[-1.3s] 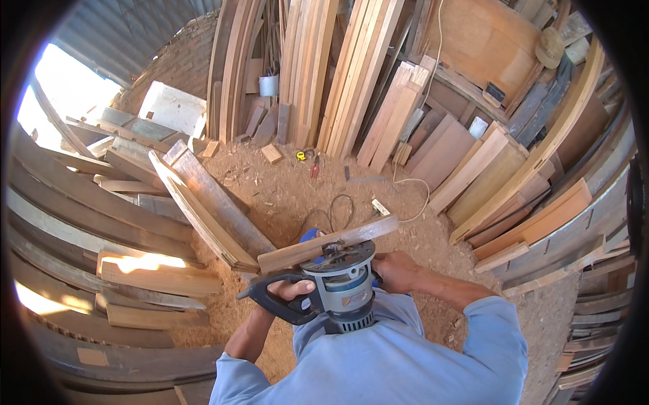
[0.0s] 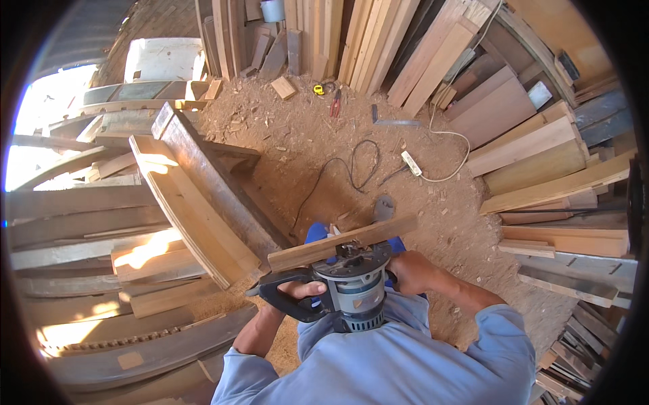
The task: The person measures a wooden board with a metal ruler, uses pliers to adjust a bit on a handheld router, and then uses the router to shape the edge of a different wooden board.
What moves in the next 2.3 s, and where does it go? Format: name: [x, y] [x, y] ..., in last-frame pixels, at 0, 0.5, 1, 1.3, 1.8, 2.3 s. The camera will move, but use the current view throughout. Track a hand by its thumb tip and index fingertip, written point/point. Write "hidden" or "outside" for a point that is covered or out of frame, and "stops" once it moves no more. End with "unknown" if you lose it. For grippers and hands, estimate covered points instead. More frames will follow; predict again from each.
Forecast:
handheld router with wooden fence: [352, 283] [379, 216] [367, 170] [355, 156] [357, 174] [345, 193]
left hand: [328, 284]/[333, 247] [349, 218]/[355, 211] [345, 187]/[358, 189] [350, 176]/[365, 176] [354, 193]/[358, 190] [337, 211]/[349, 202]
right hand: [398, 282]/[388, 270] [434, 264]/[429, 264] [371, 214]/[370, 203] [371, 179]/[370, 172] [367, 183]/[364, 181] [359, 197]/[355, 198]

